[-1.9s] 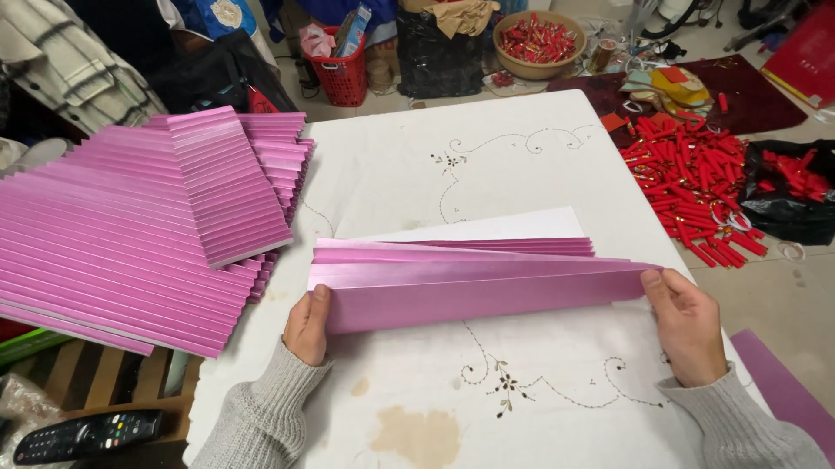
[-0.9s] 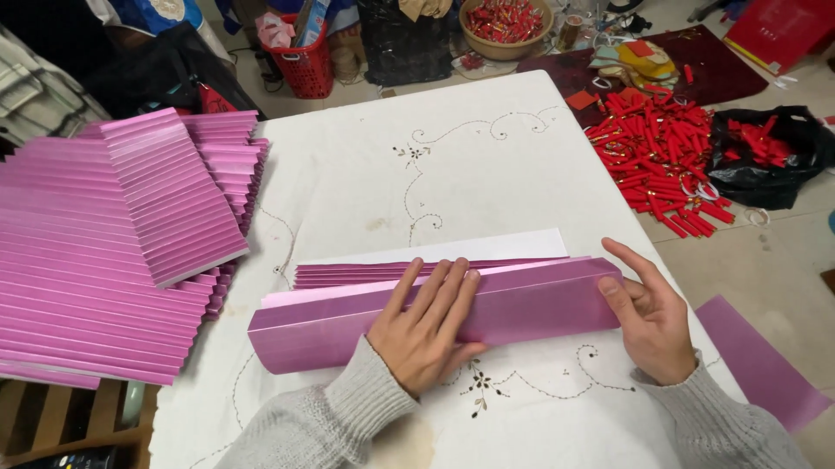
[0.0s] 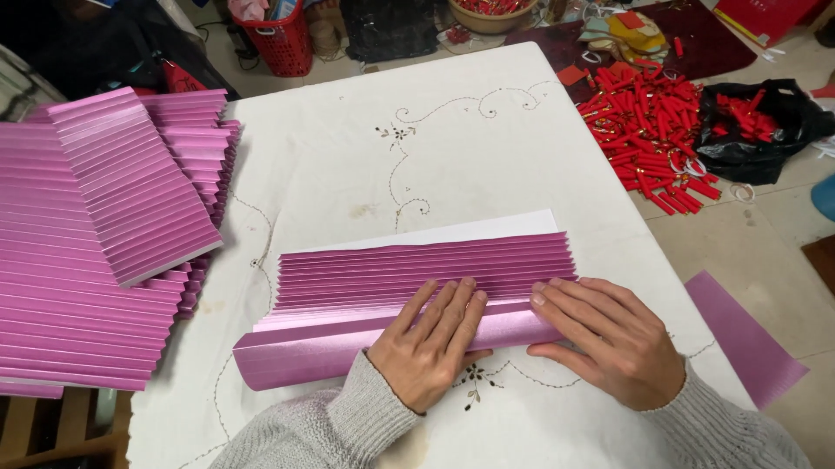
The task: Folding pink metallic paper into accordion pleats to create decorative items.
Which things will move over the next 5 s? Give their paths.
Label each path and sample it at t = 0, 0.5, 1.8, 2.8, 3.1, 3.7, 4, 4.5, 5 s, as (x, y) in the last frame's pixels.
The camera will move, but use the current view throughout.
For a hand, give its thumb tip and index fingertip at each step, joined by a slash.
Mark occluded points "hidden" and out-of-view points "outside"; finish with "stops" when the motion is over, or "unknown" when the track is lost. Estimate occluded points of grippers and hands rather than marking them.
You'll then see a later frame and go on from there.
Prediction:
pink metallic paper sheet, partly pleated: (420, 297) (430, 288) (378, 260) (422, 259) (454, 241) (446, 240) stops
left hand: (496, 347)/(484, 296) (468, 338)/(488, 311) (478, 316)/(497, 303) (463, 316)/(482, 298) (441, 309)/(431, 276) (435, 307)/(426, 271) (428, 301)/(417, 270) (380, 292)/(395, 270) (355, 296)/(367, 293)
right hand: (523, 343)/(534, 302) (525, 340)/(522, 332) (534, 308)/(524, 302) (524, 312)/(504, 299) (551, 277)/(537, 281) (451, 299)/(447, 283) (457, 290)/(453, 275) (463, 291)/(453, 284) (457, 297)/(446, 293)

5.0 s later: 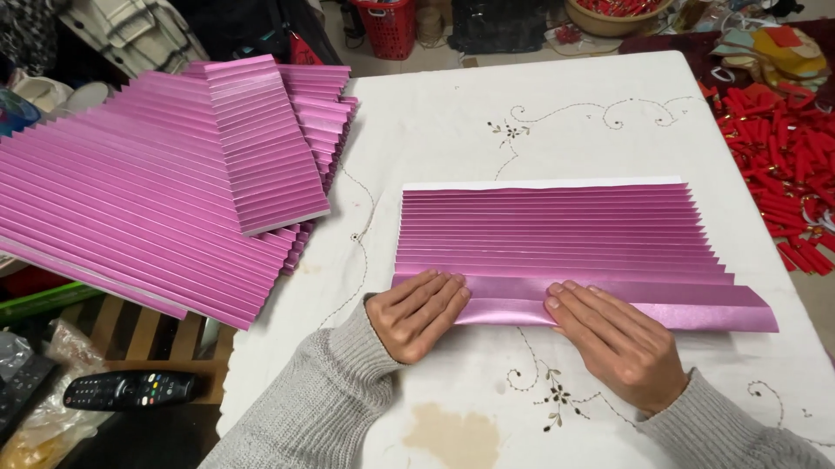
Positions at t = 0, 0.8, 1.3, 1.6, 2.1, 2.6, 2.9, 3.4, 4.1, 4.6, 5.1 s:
pink metallic paper sheet, partly pleated: (561, 257) (547, 261) (543, 257) (544, 259) (544, 249) (562, 249) (584, 242) (595, 236) (602, 231) (571, 228) (558, 226)
left hand: (453, 291)/(467, 291) (555, 327)/(568, 276) (526, 340)/(529, 330) (517, 331)/(533, 330) (524, 316)/(523, 306) (575, 285)/(545, 268) (576, 234)/(558, 218) (603, 228)/(591, 221) (609, 226)/(600, 231) (562, 196)/(553, 198) (539, 181)/(530, 183)
right hand: (555, 315)/(548, 308) (534, 384)/(527, 324) (630, 387)/(599, 341) (563, 370)/(552, 338) (591, 339)/(594, 308) (637, 289)/(635, 274) (652, 244)/(654, 224) (623, 229)/(626, 226) (629, 223)/(634, 239) (744, 210)/(774, 178) (806, 203)/outside

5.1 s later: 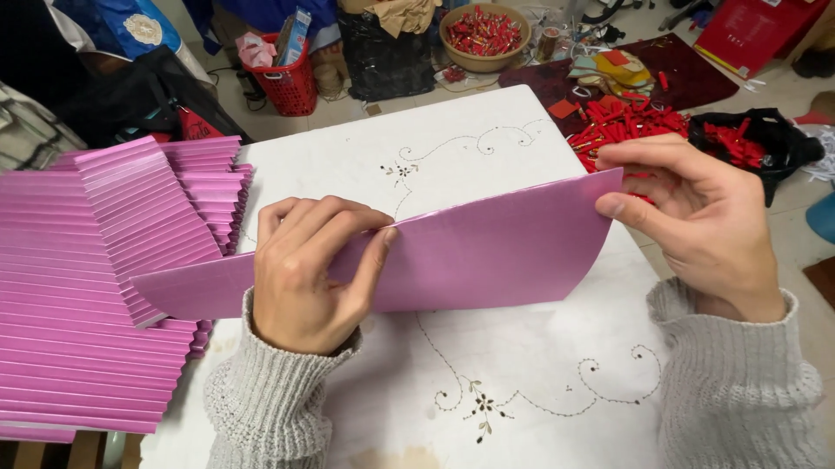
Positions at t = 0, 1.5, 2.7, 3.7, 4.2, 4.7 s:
pink metallic paper sheet, partly pleated: (424, 261) (430, 251) (384, 316) (384, 282) (378, 289) (379, 298)
left hand: (392, 227)/(386, 230) (529, 257)/(490, 180) (608, 272)/(598, 251) (579, 260)/(543, 210) (588, 266)/(537, 225) (592, 284)/(545, 246)
right hand: (600, 204)/(605, 151) (633, 240)/(625, 234) (615, 269)/(601, 247) (613, 270)/(584, 218) (587, 272)/(596, 230) (618, 288)/(648, 241)

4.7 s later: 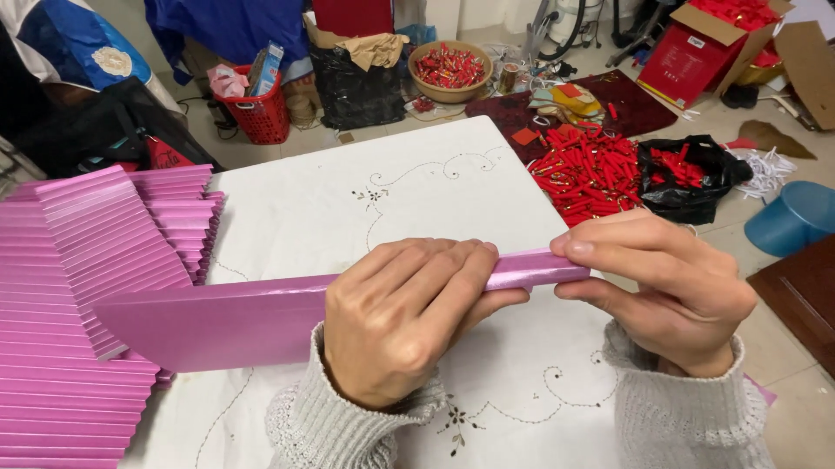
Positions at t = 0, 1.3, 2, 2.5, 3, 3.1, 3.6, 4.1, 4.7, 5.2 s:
pink metallic paper sheet, partly pleated: (346, 310) (343, 332) (339, 328) (348, 321) (343, 321) (342, 319) (355, 306) (351, 320) (401, 295) (398, 304)
left hand: (530, 288)/(489, 257) (547, 303)/(544, 285) (555, 306)/(515, 276) (547, 302)/(517, 268) (528, 298)/(519, 281) (542, 297)/(522, 279) (512, 278)/(493, 252) (514, 260)/(503, 257) (495, 261)/(472, 242) (503, 262)/(486, 248)
right hand: (558, 293)/(578, 251) (557, 289)/(568, 276) (575, 275)/(575, 270) (547, 297)/(546, 267) (541, 294)/(543, 281) (550, 287)/(546, 280) (557, 256)/(558, 247) (534, 260)/(522, 252) (561, 234)/(559, 227) (531, 250)/(534, 244)

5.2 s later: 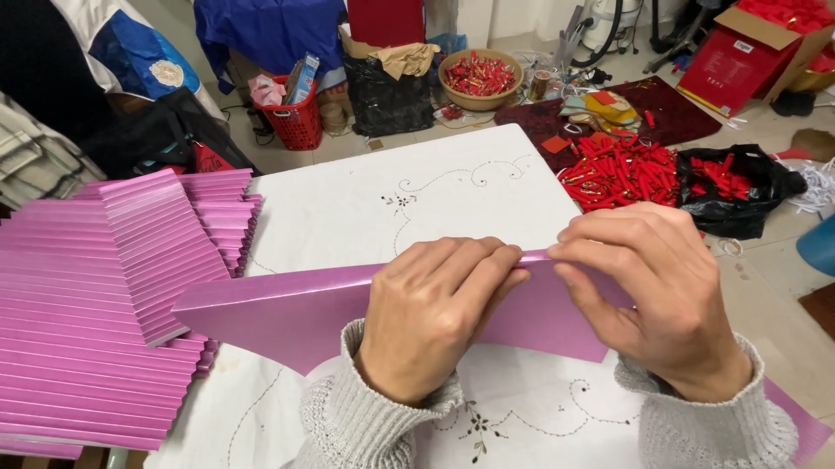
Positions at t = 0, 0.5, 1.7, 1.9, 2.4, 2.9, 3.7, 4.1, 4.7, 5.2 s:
pink metallic paper sheet, partly pleated: (424, 306) (430, 308) (476, 313) (475, 301) (494, 329) (503, 282) (516, 288) (527, 298) (524, 293) (500, 271)
left hand: (529, 269)/(512, 255) (531, 268)/(527, 270) (523, 270)/(507, 268) (519, 270)/(509, 278) (485, 295)/(429, 261) (475, 263)/(441, 252) (508, 259)/(498, 269) (496, 259)/(477, 271) (468, 253)/(455, 244) (446, 229)/(436, 216)
right hand: (557, 258)/(560, 252) (546, 267)/(551, 263) (540, 259)/(542, 262) (543, 261)/(545, 264) (575, 252)/(577, 257) (551, 264)/(559, 249) (534, 254)/(531, 260) (550, 257)/(559, 257) (575, 224)/(580, 230) (468, 224)/(477, 216)

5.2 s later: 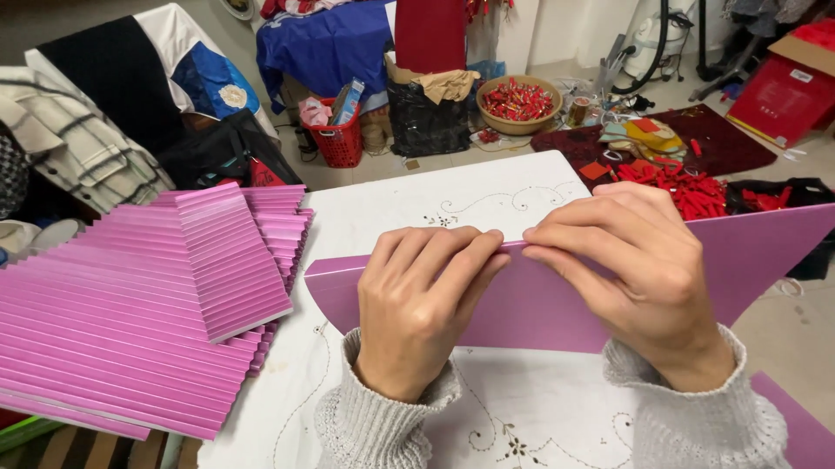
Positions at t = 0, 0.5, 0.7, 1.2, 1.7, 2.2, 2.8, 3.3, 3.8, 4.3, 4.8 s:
pink metallic paper sheet, partly pleated: (555, 293) (506, 282) (511, 274) (502, 286) (493, 281) (501, 286) (515, 231) (459, 316) (455, 318) (450, 314) (459, 313)
left hand: (505, 251)/(496, 239) (426, 247)/(417, 252) (447, 249)/(437, 256) (421, 274)/(408, 263) (399, 291)/(393, 285) (377, 294)/(378, 285) (330, 251)/(326, 248) (396, 424)/(428, 384) (439, 461)/(424, 381) (415, 455)/(410, 385) (513, 391)/(516, 391)
right hand: (524, 248)/(533, 241) (499, 243)/(504, 250) (479, 253)/(483, 252) (462, 273)/(455, 254) (453, 270)/(451, 272) (455, 270)/(451, 282) (549, 203)/(537, 215) (485, 398)/(472, 382) (467, 439)/(447, 386) (584, 392)/(554, 360) (571, 389)/(552, 363)

